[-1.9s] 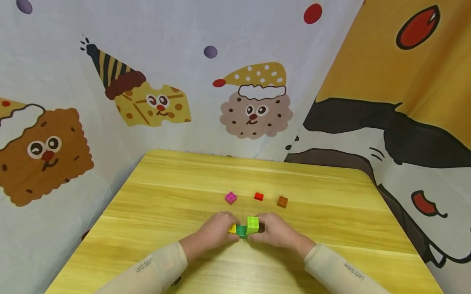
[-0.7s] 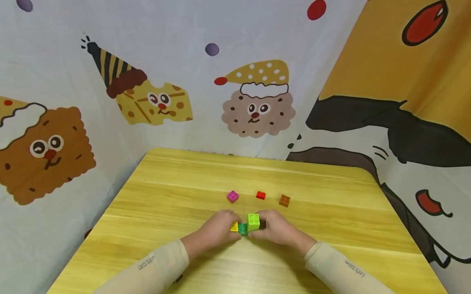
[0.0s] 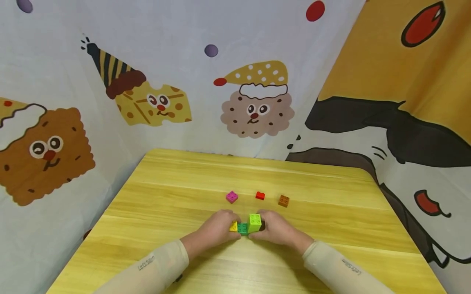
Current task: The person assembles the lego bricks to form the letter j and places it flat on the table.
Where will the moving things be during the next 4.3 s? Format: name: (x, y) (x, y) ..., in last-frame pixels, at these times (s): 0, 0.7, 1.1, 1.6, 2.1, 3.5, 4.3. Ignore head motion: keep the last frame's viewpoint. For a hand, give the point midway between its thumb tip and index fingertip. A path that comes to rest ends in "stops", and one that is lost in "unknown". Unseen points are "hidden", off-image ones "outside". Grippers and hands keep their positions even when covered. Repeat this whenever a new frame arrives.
brown square lego brick: (283, 200) (283, 200) (284, 200) (267, 201) (256, 215) stops
right hand: (251, 233) (265, 218) (281, 201) (266, 202) (254, 219) (251, 219) (250, 221)

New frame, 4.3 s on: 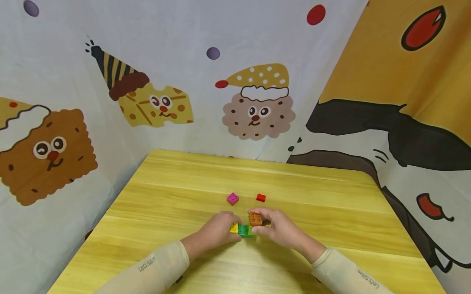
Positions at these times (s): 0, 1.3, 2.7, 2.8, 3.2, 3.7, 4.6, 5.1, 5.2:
pink square lego brick: (233, 198) (233, 198) (269, 202) (266, 203) (257, 214) (257, 216) stops
right hand: (251, 222) (263, 215) (268, 204) (265, 206) (256, 216) stops

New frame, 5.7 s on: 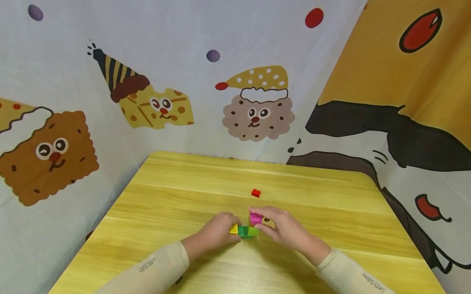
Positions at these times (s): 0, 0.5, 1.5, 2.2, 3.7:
pink square lego brick: (255, 219) (256, 217) (256, 217) (256, 214) (257, 204)
right hand: (253, 219) (255, 216) (262, 221) (254, 216) (261, 197)

